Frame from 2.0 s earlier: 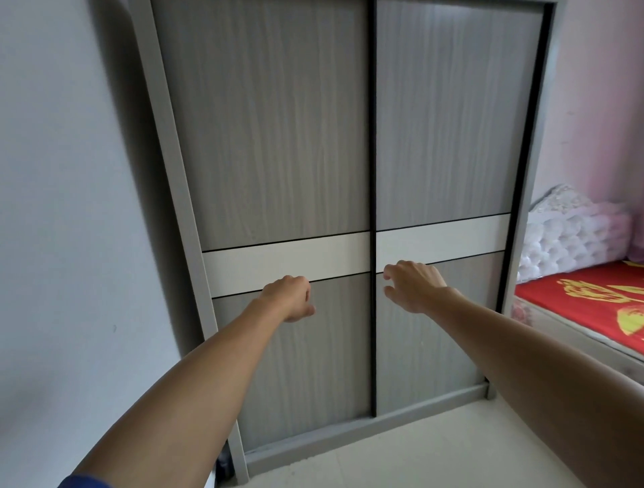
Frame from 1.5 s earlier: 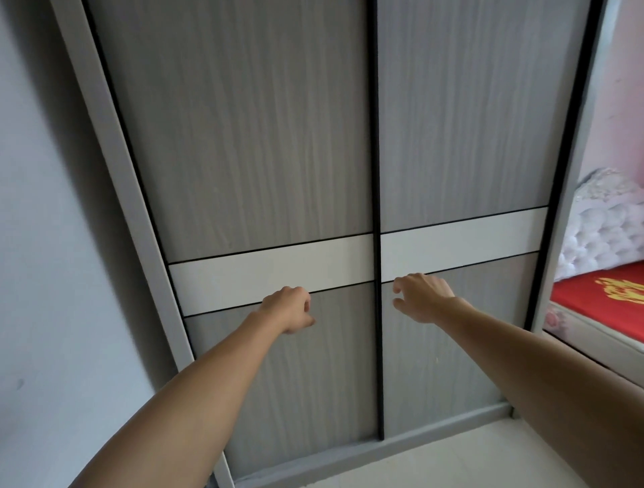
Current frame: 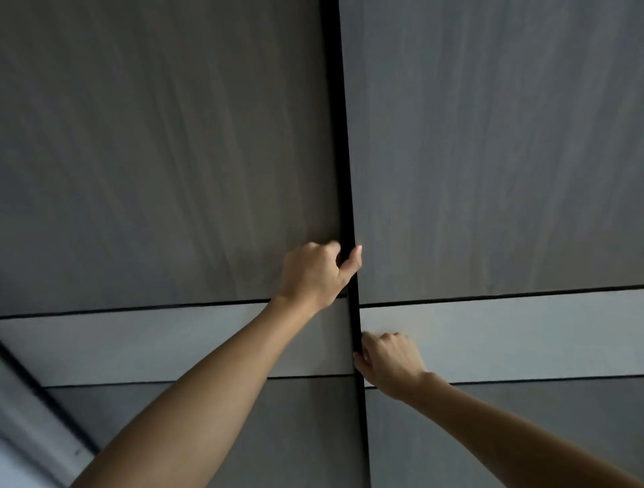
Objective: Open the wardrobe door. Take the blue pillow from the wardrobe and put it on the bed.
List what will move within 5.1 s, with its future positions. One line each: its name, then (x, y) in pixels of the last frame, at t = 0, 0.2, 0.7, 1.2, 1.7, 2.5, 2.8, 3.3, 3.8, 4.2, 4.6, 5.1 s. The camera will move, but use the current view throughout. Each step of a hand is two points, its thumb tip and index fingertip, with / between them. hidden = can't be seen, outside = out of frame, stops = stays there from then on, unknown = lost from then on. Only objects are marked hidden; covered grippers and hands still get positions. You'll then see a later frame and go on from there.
grey sliding wardrobe door: (503, 236) (475, 234) (375, 236) (216, 239) (110, 239) (15, 255) (25, 260) (257, 231) stops
left hand: (357, 247)/(328, 268) (336, 249)/(308, 273) (238, 258)/(211, 290) (116, 267)/(91, 285) (16, 290)/outside outside outside (179, 368)/(178, 367) (457, 422)/(446, 416) (497, 397)/(489, 395) (469, 386)/(460, 387) (483, 440)/(472, 423)
right hand: (359, 350)/(370, 352) (341, 354)/(352, 356) (266, 370)/(270, 356) (173, 374)/(178, 355) (142, 358)/(121, 325) (93, 363)/(64, 332) (100, 387)/(81, 351) (298, 426)/(293, 405) outside/(600, 478) (637, 451)/(632, 434) (567, 410)/(564, 399) (550, 457)/(520, 424)

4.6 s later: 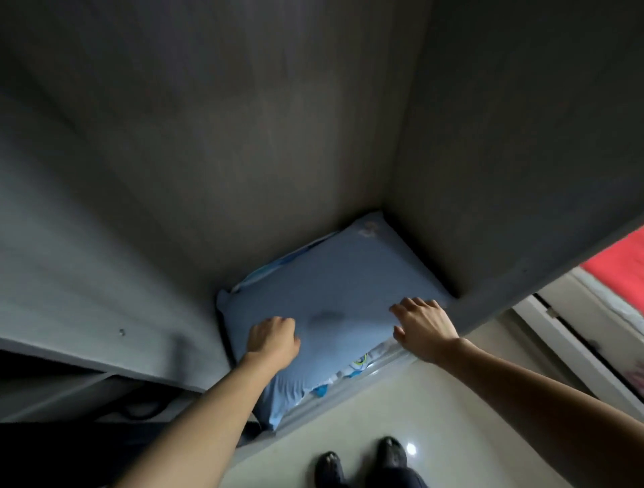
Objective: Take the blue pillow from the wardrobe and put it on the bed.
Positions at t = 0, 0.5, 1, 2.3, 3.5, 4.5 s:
blue pillow: (327, 307) (327, 307) (337, 281) (362, 279) outside outside
left hand: (295, 332)/(286, 335) (328, 348)/(318, 332) (345, 362)/(325, 325) (294, 295)/(300, 286) outside outside
right hand: (393, 325)/(391, 308) (384, 334)/(360, 312) (376, 322)/(359, 298) (389, 273)/(384, 260) outside outside

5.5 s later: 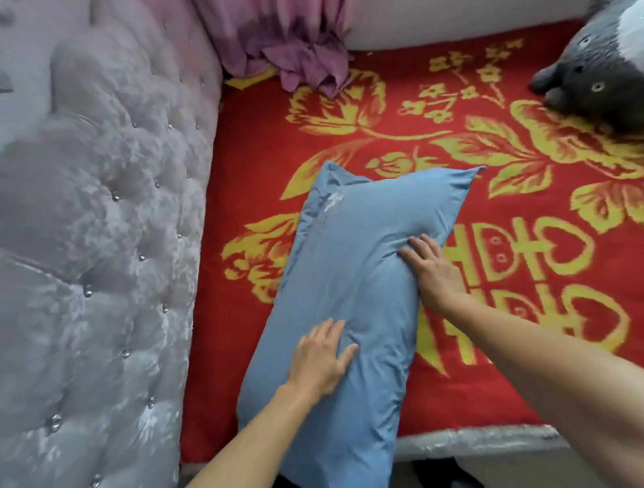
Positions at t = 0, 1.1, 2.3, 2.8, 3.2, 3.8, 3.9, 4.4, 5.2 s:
blue pillow: (347, 312) (365, 331) (283, 140) (284, 151) (280, 169) (272, 149) (272, 155) stops
left hand: (354, 344)/(340, 317) (329, 299)/(304, 271) (215, 80)/(182, 69) (240, 96)/(219, 89) (243, 148)/(228, 137) (238, 184)/(235, 186) (235, 188)/(233, 190) (146, 299)/(149, 289) outside
right hand: (418, 267)/(401, 251) (406, 295)/(437, 291) (300, 56)/(324, 47) (297, 85)/(314, 77) (296, 130)/(307, 116) (308, 164)/(311, 163) (304, 169)/(309, 171) (246, 251)/(255, 258) (332, 451)/(345, 441)

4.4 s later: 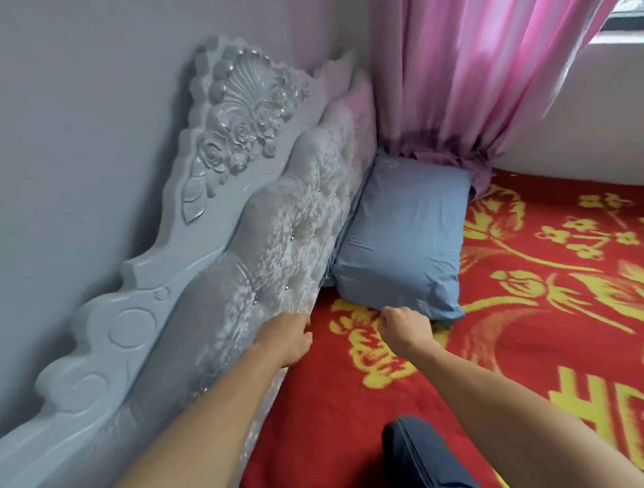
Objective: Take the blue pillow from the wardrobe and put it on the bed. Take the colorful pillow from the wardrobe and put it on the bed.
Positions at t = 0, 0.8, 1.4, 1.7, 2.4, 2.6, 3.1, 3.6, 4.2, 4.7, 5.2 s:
left hand: (309, 329)/(308, 320) outside unknown
right hand: (385, 319)/(389, 328) outside unknown

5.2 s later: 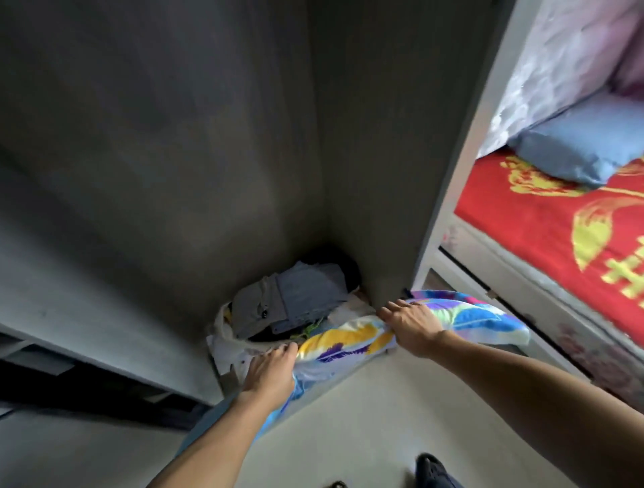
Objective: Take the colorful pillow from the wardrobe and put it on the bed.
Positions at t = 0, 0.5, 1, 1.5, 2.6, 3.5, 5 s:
colorful patterned pillow: (342, 347) (498, 366) outside outside outside (619, 237) (602, 153)
left hand: (284, 364)/(291, 352) (424, 352)/(428, 345) (640, 302)/outside (634, 203)/(641, 206) outside (589, 225)/(596, 214) (585, 138)/(583, 135)
right hand: (391, 330)/(380, 314) (547, 344)/(535, 333) outside outside outside outside (643, 174)/outside

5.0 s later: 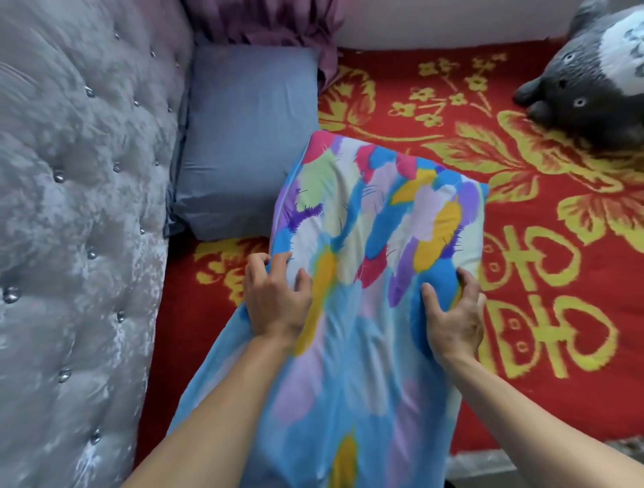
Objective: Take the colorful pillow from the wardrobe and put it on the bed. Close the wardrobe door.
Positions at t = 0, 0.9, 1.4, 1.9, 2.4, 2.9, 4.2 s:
colorful patterned pillow: (357, 302) (253, 329) (252, 334) (279, 352) (279, 352) (279, 352) hidden
left hand: (299, 273)/(288, 259) (200, 367)/(173, 349) (210, 389)/(200, 385) outside outside unknown
right hand: (428, 285)/(460, 270) (307, 320)/(320, 295) (319, 333)/(323, 317) (394, 393)/(395, 387) outside unknown

